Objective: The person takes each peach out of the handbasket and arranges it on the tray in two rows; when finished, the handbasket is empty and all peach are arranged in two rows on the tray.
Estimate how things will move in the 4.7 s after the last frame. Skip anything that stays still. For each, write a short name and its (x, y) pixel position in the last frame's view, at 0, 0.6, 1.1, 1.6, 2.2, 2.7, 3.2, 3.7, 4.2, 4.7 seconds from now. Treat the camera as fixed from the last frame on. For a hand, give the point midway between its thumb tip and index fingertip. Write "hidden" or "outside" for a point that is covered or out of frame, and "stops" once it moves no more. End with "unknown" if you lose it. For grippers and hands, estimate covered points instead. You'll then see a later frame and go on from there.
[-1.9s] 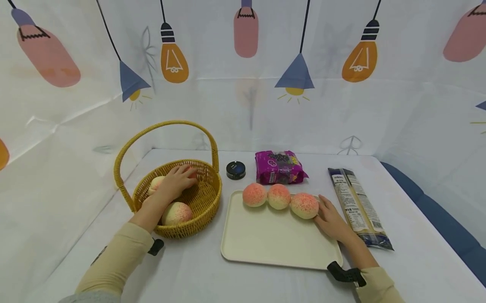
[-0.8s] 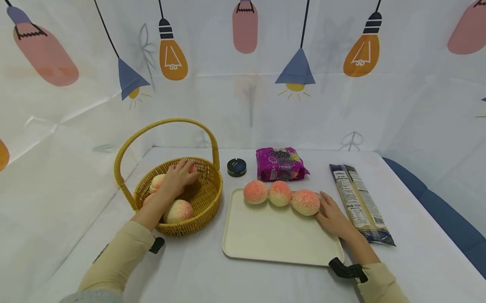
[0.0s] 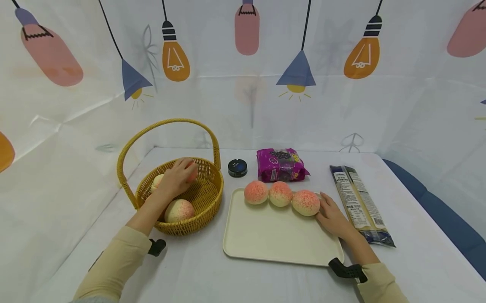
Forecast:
pink and cream peach: (188, 173) (191, 171) (197, 170) (207, 170) (226, 174) (237, 177) (251, 182) (265, 190) (283, 195) (295, 205)
left hand: (193, 176) (195, 171) (202, 170) (213, 169) (232, 174) (245, 179) (260, 184) (274, 190) (292, 198) (305, 207)

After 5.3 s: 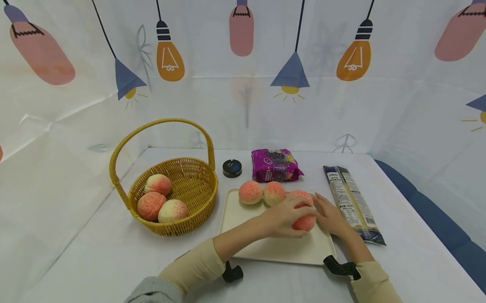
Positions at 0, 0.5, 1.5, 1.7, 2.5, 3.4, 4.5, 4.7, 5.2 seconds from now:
pink and cream peach: (304, 220) (313, 232) (322, 233) (321, 233) (317, 229) stops
left hand: (315, 226) (324, 239) (333, 240) (331, 238) (327, 231) (311, 217) (262, 197) (252, 198) (219, 195)

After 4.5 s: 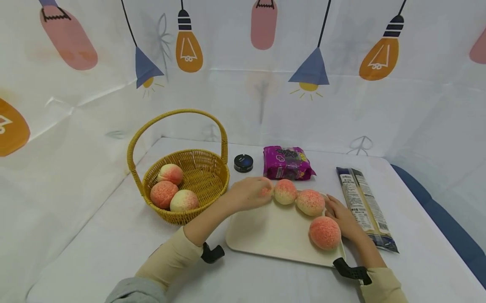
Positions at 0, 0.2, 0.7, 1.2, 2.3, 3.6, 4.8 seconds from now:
pink and cream peach: (185, 202) (185, 202) (185, 202) hidden (186, 199) (195, 192) (211, 179)
left hand: (274, 195) (263, 195) (230, 190) (208, 198) (192, 210) (201, 191) (218, 178)

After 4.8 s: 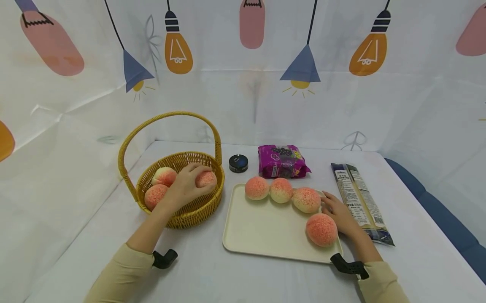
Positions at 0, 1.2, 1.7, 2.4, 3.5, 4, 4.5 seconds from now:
pink and cream peach: (205, 181) (247, 187) (261, 190) (278, 201) (297, 220) (301, 224) (300, 224)
left hand: (212, 180) (257, 187) (272, 192) (289, 205) (307, 224) stops

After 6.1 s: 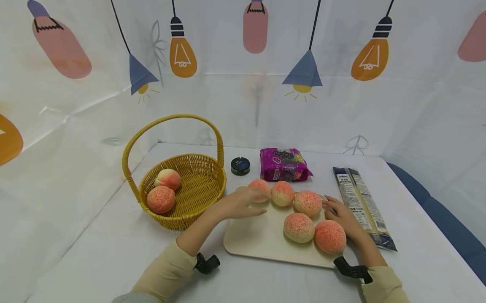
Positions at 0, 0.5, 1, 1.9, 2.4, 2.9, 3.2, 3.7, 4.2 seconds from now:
left hand: (269, 208) (246, 198) (219, 192) (179, 195) (171, 197) (172, 201) (174, 201) (169, 209) (171, 207)

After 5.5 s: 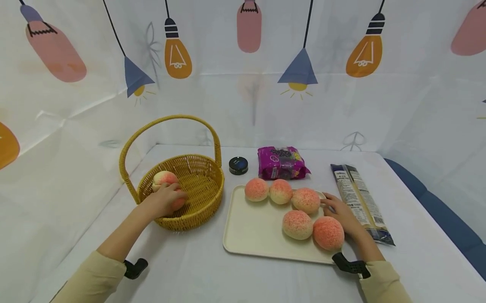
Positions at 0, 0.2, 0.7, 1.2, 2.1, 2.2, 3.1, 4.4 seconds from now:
pink and cream peach: (174, 200) (175, 200) (186, 190) (206, 188) (240, 194) (243, 195) (265, 213) (270, 221)
left hand: (181, 204) (181, 204) (192, 193) (213, 189) (248, 197) (251, 198) (274, 217) (279, 223)

